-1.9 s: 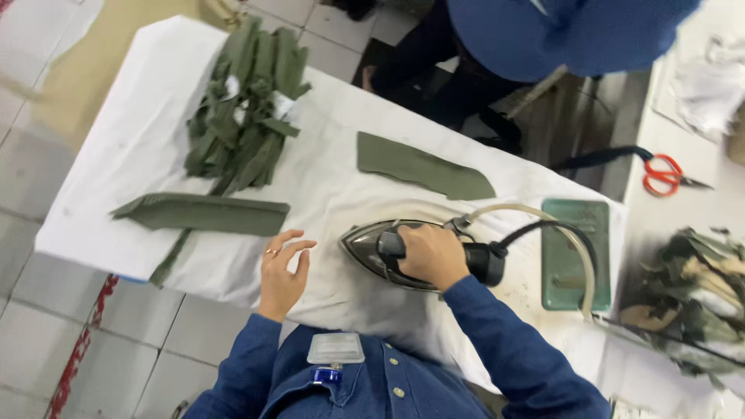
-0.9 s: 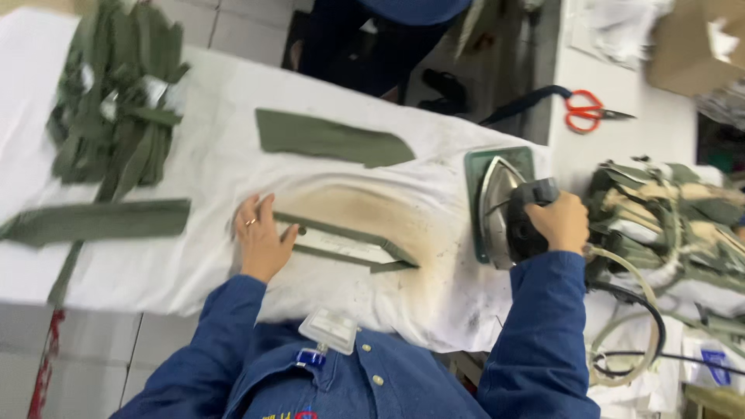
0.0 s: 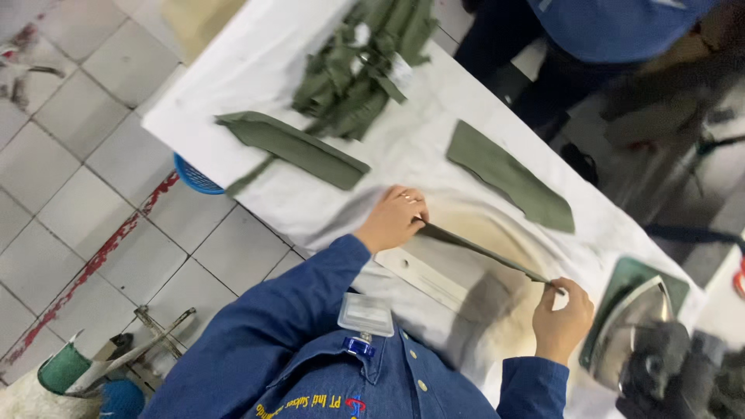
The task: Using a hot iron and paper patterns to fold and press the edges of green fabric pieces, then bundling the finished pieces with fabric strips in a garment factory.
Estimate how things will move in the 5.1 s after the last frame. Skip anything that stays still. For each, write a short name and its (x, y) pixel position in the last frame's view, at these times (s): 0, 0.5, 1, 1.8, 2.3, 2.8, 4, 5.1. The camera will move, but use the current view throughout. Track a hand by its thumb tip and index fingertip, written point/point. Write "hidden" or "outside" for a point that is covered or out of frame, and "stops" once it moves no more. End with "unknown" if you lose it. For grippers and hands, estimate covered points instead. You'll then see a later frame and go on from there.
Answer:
green fabric piece: (483, 253) (297, 142) hidden hidden hidden hidden hidden hidden
green fabric piece: (510, 178) (510, 178) (509, 181) (475, 261) (472, 257) (482, 263) stops
left hand: (424, 231)/(423, 226) (243, 115)/(225, 97) (419, 152)/(415, 138) (427, 228)/(416, 225) (435, 220)/(424, 224) (430, 221)/(422, 216) (431, 231)/(423, 221) (427, 214)/(422, 219)
right hand: (554, 300)/(557, 288) (364, 182)/(376, 182) (568, 232)/(589, 224) (529, 321)/(550, 314) (473, 285)/(493, 259) (447, 260)/(456, 233) (438, 269)/(439, 237) (454, 267)/(454, 239)

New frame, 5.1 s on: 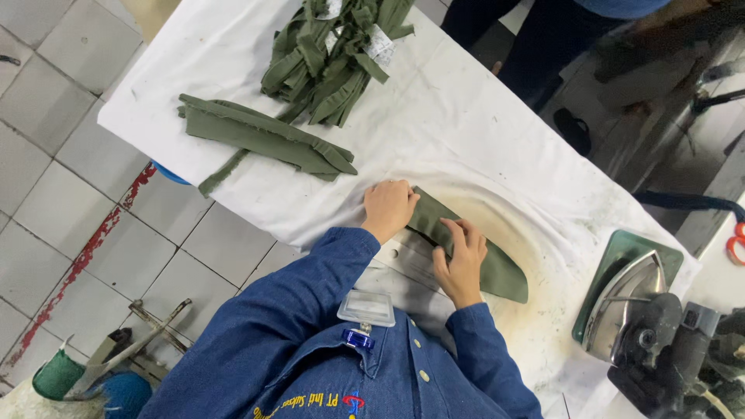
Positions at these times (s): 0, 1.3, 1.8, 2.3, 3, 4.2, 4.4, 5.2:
white paper pattern: (417, 265) (417, 265) (417, 265) (417, 265) (414, 264) (456, 241) stops
left hand: (413, 200)/(408, 205) (419, 205)/(412, 203) (421, 204)/(415, 201) (420, 205)/(414, 203) (421, 206)/(412, 197) (412, 255)/(432, 226) (412, 255)/(432, 227) (415, 252)/(446, 240)
right hand: (442, 255)/(442, 226) (517, 287)/(531, 277) (516, 278)/(519, 275) (514, 274)/(525, 267) (414, 295)/(436, 262) (499, 286)/(508, 275) (499, 286)/(509, 275) (503, 290)/(511, 289)

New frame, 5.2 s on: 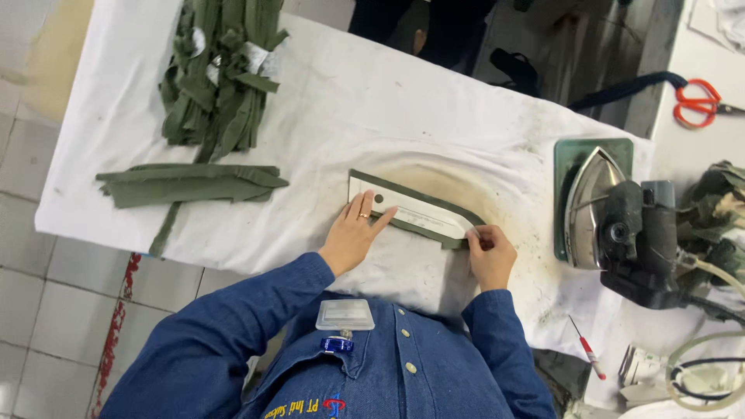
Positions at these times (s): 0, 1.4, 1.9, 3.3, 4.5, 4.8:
steam iron with black handle: (615, 221) (615, 221) (615, 221) (568, 249) (476, 228) (478, 231)
green fabric piece: (417, 198) (412, 196) (411, 197) (419, 201) (410, 200) (401, 196)
left hand: (371, 235)/(393, 212) (459, 239)/(462, 237) (462, 242)/(469, 232) (463, 244)/(470, 236) (419, 222)/(423, 216) (363, 207)/(369, 195)
right hand: (470, 238)/(477, 235) (458, 253)/(463, 236) (459, 255)/(460, 241) (581, 251)/(603, 247) (464, 223)/(499, 217) (475, 232)/(501, 218)

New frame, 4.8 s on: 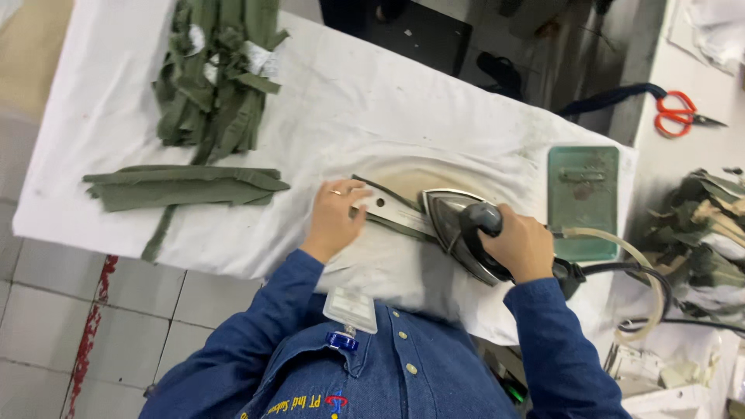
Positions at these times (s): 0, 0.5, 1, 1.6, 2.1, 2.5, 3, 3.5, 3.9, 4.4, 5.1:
steam iron with black handle: (475, 236) (471, 237) (473, 236) (474, 237) (482, 240) (481, 245) (460, 228) (431, 213) (403, 196) (400, 205) (427, 206)
white paper pattern: (405, 215) (401, 218) (401, 218) (402, 217) (404, 219) (413, 223) (410, 221) (386, 211) hidden hidden (375, 206)
green fabric piece: (405, 203) (406, 204) (409, 204) (406, 200) (411, 204) (418, 207) (409, 231) (391, 223) (375, 214) stops
left hand: (365, 212)/(373, 201) (347, 199)/(343, 204) (360, 192)/(356, 188) (354, 194)/(358, 187) (352, 232)/(363, 210) (387, 208)/(385, 194) (394, 219)/(401, 215) (366, 206)/(373, 197) (294, 207)/(300, 191) (257, 236)/(259, 221) (312, 230)/(317, 217)
right hand: (475, 237)/(499, 224) (480, 239)/(504, 228) (478, 241)/(501, 230) (482, 239)/(504, 231) (498, 241)/(510, 237) (496, 251)/(512, 243) (477, 224)/(481, 207) (416, 198)/(451, 199) (394, 193)/(409, 177) (396, 204)/(405, 186) (435, 207)/(450, 189)

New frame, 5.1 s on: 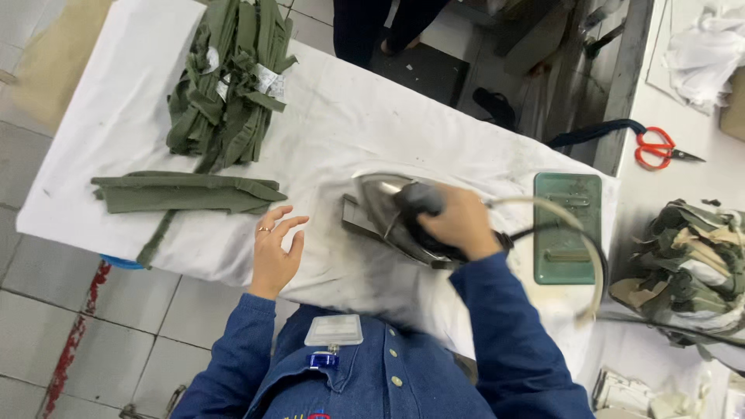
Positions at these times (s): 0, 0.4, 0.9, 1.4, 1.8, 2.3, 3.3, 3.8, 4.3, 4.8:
steam iron with black handle: (413, 221) (576, 246) (585, 247) (560, 244) stops
white paper pattern: (363, 219) (363, 219) (417, 242) (331, 253) stops
green fabric piece: (370, 232) (370, 232) (404, 229) (393, 230) (421, 224) (209, 194) hidden hidden hidden hidden
stack of folded green fabric pieces: (189, 192) (189, 192) (189, 192) (189, 192) (189, 192) (189, 192) (174, 196) (325, 206) (350, 214) (350, 214)
narrow green fabric strip: (169, 216) (169, 216) (169, 216) (169, 216) (169, 216) (169, 216) (255, 229) (304, 236) (340, 230) (331, 237)
left hand: (301, 239)/(307, 226) (339, 251)/(348, 239) (384, 224)/(353, 196) (356, 247)/(321, 203) (359, 217)/(366, 220) (116, 190)/(119, 181) (187, 231)/(189, 243) (301, 243)/(297, 262) (311, 267)/(306, 270) (309, 274)/(302, 282)
right hand: (419, 220)/(434, 204) (586, 244)/(605, 244) (594, 243)/(635, 230) (457, 263)/(463, 249) (482, 234)/(481, 234) (269, 197)/(261, 184) (193, 190)/(212, 179) (350, 221)/(366, 204) (418, 215)/(413, 206) (382, 211)/(384, 191)

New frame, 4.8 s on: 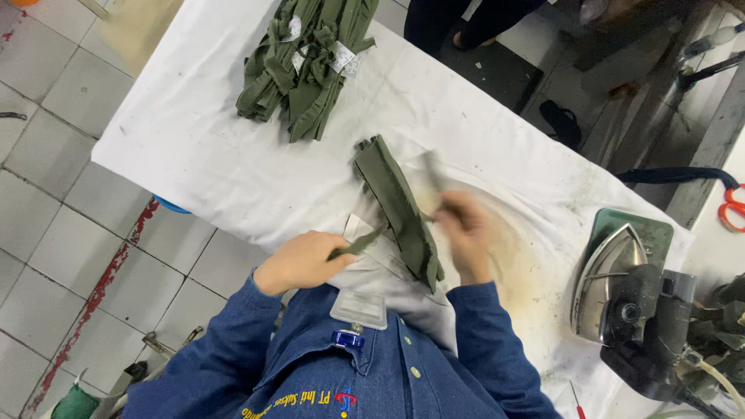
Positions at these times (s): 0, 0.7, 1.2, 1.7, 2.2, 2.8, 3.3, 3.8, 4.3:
narrow green fabric strip: (378, 233) (418, 202) (426, 196) (416, 212) (412, 216) (408, 212) (434, 206) (420, 203) (416, 209)
left hand: (352, 266)/(342, 271) (405, 204)/(396, 216) (423, 203)/(413, 208) (381, 171)/(367, 181) (393, 188)/(377, 187) (382, 191)/(374, 195) (429, 206)/(443, 186) (416, 220)/(416, 219) (412, 209)/(412, 209)
right hand: (436, 218)/(443, 199) (403, 226)/(415, 234) (429, 224)/(433, 230) (458, 226)/(460, 240) (431, 240)/(435, 227) (450, 206)/(440, 218) (432, 211)/(425, 212) (426, 211)/(423, 211) (418, 233)/(418, 217)

